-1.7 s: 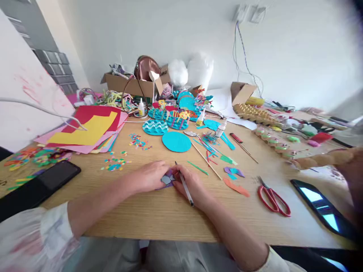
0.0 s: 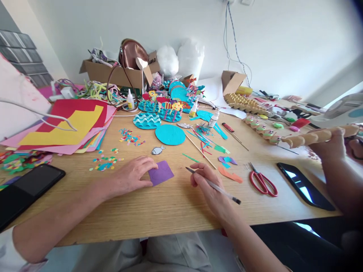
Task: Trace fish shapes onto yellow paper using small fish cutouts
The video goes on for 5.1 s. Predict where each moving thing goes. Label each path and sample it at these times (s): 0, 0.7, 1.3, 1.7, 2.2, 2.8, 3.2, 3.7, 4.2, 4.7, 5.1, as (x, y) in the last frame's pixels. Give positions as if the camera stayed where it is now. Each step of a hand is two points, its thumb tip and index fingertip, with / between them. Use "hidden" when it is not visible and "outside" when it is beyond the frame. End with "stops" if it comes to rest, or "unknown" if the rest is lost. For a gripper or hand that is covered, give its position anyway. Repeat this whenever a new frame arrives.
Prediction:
purple paper square: (161, 173) (154, 158) (155, 157) (154, 156) (155, 157) stops
clear pen with black ends: (213, 185) (185, 188) (179, 190) (180, 191) (179, 191) (180, 190) (182, 190) (183, 191) (180, 190) (179, 190) (183, 191)
left hand: (152, 183)/(157, 171) (147, 176)/(156, 182) (145, 177)/(155, 180) (145, 176)/(156, 179) stops
right hand: (195, 175)/(190, 172) (175, 181)/(171, 179) (171, 184)/(164, 181) (171, 185)/(164, 182) (171, 185)/(164, 182) (172, 185)/(165, 181) (174, 184)/(168, 179) (175, 184)/(169, 181) (172, 184)/(165, 181) (172, 183)/(165, 180) (175, 183)/(168, 180)

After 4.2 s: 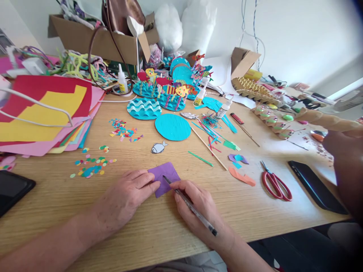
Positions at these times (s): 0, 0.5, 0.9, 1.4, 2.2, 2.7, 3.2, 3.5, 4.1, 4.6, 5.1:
clear pen with black ends: (189, 204) (189, 204) (193, 204) (210, 191) (192, 177) stops
right hand: (179, 195)/(170, 191) (179, 194)/(170, 190) (182, 193)/(174, 189) (187, 181)/(187, 184) (173, 176)/(172, 178) stops

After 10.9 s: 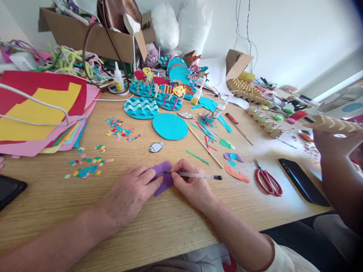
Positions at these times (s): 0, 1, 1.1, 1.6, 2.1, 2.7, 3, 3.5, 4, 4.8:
clear pen with black ends: (192, 175) (193, 175) (193, 175) (193, 174) (193, 175) (196, 172) (208, 171) (205, 201) (201, 206) (200, 206)
left hand: (153, 185)/(164, 180) (152, 185)/(163, 180) (153, 185)/(163, 180) (153, 185)/(163, 180) (152, 186)/(163, 180) (152, 184)/(163, 180) (149, 182)/(162, 180) (141, 191)/(164, 191) (139, 194)/(164, 190) (139, 194)/(162, 190)
right hand: (174, 173)/(174, 177) (174, 174)/(173, 176) (174, 174)/(174, 177) (174, 173)/(175, 176) (175, 173)/(175, 176) (176, 171)/(177, 174) (186, 172)/(188, 175) (180, 193)/(178, 196) (178, 195)/(174, 195) (177, 194)/(173, 195)

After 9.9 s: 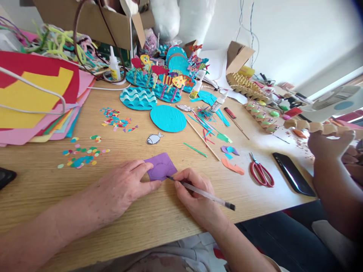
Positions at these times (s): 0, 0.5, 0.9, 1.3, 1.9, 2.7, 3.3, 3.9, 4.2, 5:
clear pen with black ends: (201, 192) (201, 191) (211, 185) (211, 178) (186, 185) (183, 182) (191, 188) (187, 183) (185, 182) (194, 188)
left hand: (138, 183)/(161, 182) (140, 183)/(160, 182) (140, 181)/(161, 183) (138, 181)/(156, 180) (136, 185)/(155, 183) (138, 185)/(155, 184) stops
right hand: (178, 182)/(174, 183) (179, 182)/(175, 184) (186, 176)/(185, 179) (186, 171)/(187, 173) (166, 179)/(162, 177) (165, 175)/(160, 176) (172, 181)/(169, 184) (168, 176)/(164, 175) (166, 176)/(161, 174) (174, 182)/(171, 185)

